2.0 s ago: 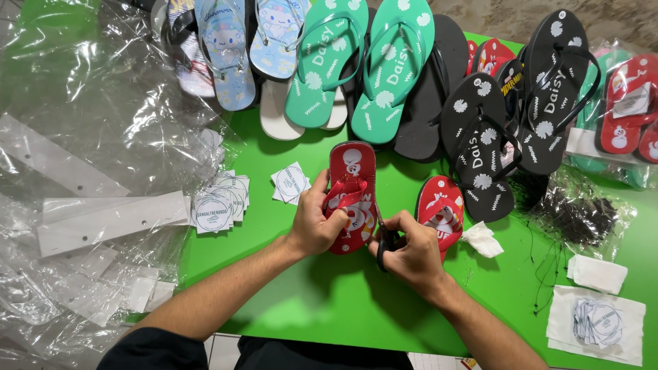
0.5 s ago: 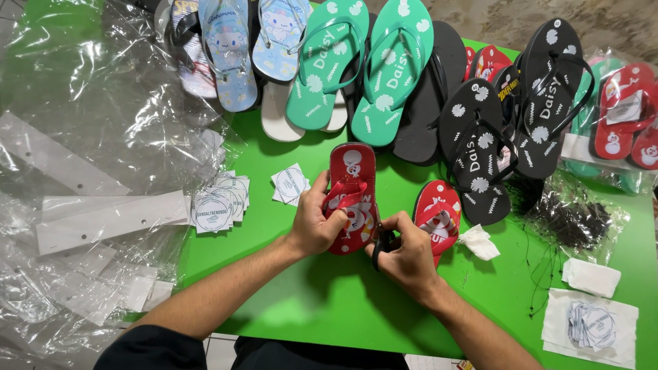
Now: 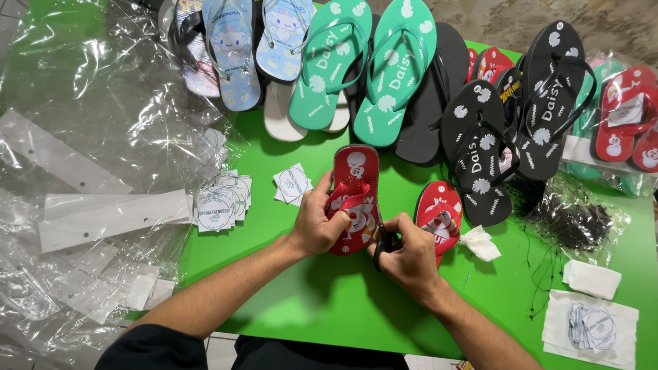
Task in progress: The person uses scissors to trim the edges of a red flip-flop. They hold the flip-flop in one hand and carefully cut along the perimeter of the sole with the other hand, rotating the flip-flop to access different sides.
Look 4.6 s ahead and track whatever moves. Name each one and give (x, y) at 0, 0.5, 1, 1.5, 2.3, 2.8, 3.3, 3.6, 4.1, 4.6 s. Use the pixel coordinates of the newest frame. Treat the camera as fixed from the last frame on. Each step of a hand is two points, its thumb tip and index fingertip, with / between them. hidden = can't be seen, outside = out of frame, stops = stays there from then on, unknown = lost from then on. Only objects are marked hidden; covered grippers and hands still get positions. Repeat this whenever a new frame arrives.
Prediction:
small red cartoon-print flip-flop: (355, 198) (351, 196) (346, 194) (342, 191) (339, 188) (341, 184) (342, 186) (344, 188) (341, 186) (348, 193)
left hand: (344, 212)/(356, 178) (341, 210)/(349, 176) (338, 207)/(345, 173) (336, 206)/(341, 172) (334, 200)/(336, 167) (343, 198)/(334, 162) (344, 199)/(335, 166) (345, 201)/(337, 170) (339, 197)/(334, 170) (346, 203)/(348, 171)

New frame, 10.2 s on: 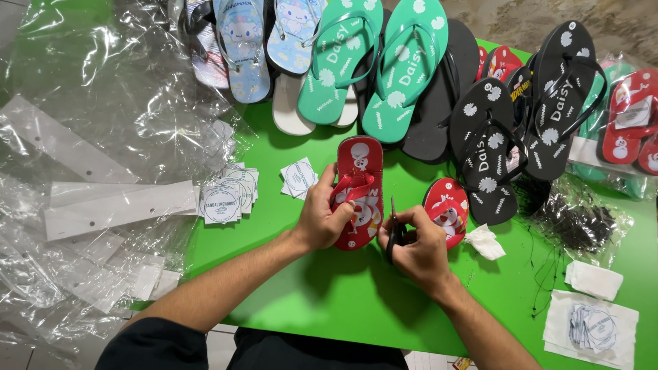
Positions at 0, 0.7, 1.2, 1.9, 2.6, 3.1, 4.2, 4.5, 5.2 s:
small red cartoon-print flip-flop: (358, 192) (362, 197) (363, 198) (364, 199) (371, 219) (369, 217) (368, 218) (360, 220) (360, 209)
black-handled scissors: (394, 230) (391, 232) (391, 234) (392, 235) (431, 219) (421, 227) (425, 225) (427, 227) (434, 239)
left hand: (350, 205)/(358, 171) (352, 209)/(363, 176) (352, 209)/(363, 179) (353, 211)/(365, 178) (358, 231)/(383, 199) (358, 223)/(382, 194) (361, 222)/(388, 194) (351, 221)/(381, 199) (320, 158)/(384, 190)
right hand: (382, 227)/(389, 222) (381, 234)/(391, 223) (382, 237)/(390, 226) (382, 236)/(390, 226) (412, 210)/(432, 205) (393, 227)/(417, 210) (400, 224)/(424, 209) (399, 220)/(429, 213) (404, 228)/(437, 225)

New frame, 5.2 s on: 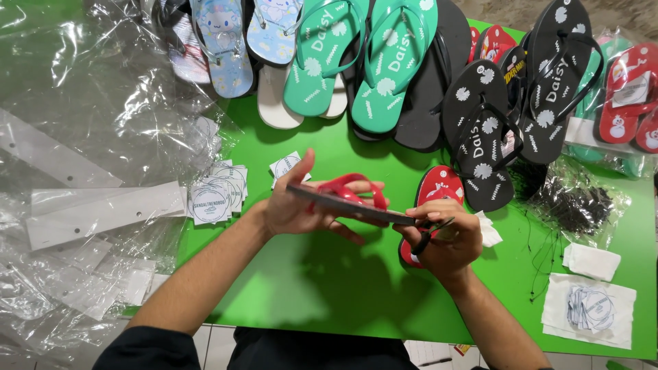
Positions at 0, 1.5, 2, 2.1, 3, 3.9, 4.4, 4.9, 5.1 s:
small red cartoon-print flip-flop: (352, 205) (330, 174) (330, 173) (331, 172) (332, 171) (337, 174) stops
black-handled scissors: (429, 232) (385, 235) stops
left hand: (309, 153)/(376, 185) (347, 194)/(339, 153) (352, 195)/(332, 143) (352, 196)/(320, 130) (348, 189)/(292, 117) (354, 198)/(297, 121) (360, 203)/(304, 122) stops
right hand: (398, 223)/(431, 219) (367, 231)/(379, 219) (371, 226)/(377, 219) (372, 225)/(377, 219) (373, 225)/(381, 218) (381, 219)/(380, 216) (373, 220)/(378, 215) (370, 225)/(381, 215) (366, 224)/(379, 213)

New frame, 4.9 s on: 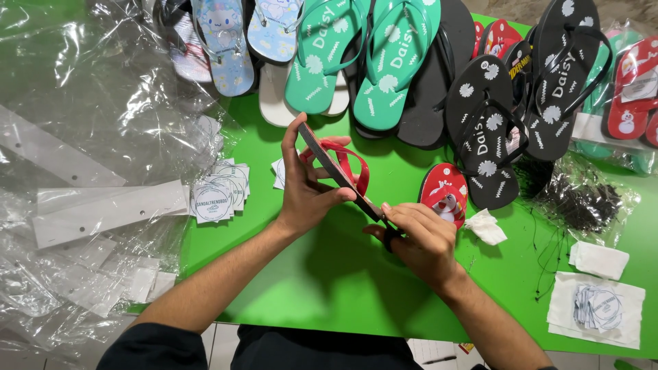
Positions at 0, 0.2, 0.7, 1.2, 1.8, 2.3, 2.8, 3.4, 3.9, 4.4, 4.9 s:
left hand: (356, 196)/(298, 114) (358, 199)/(300, 116) (360, 201)/(303, 118) (359, 202)/(303, 118) (360, 204)/(306, 121) (363, 206)/(309, 122) (359, 201)/(305, 119) (363, 205)/(308, 122) stops

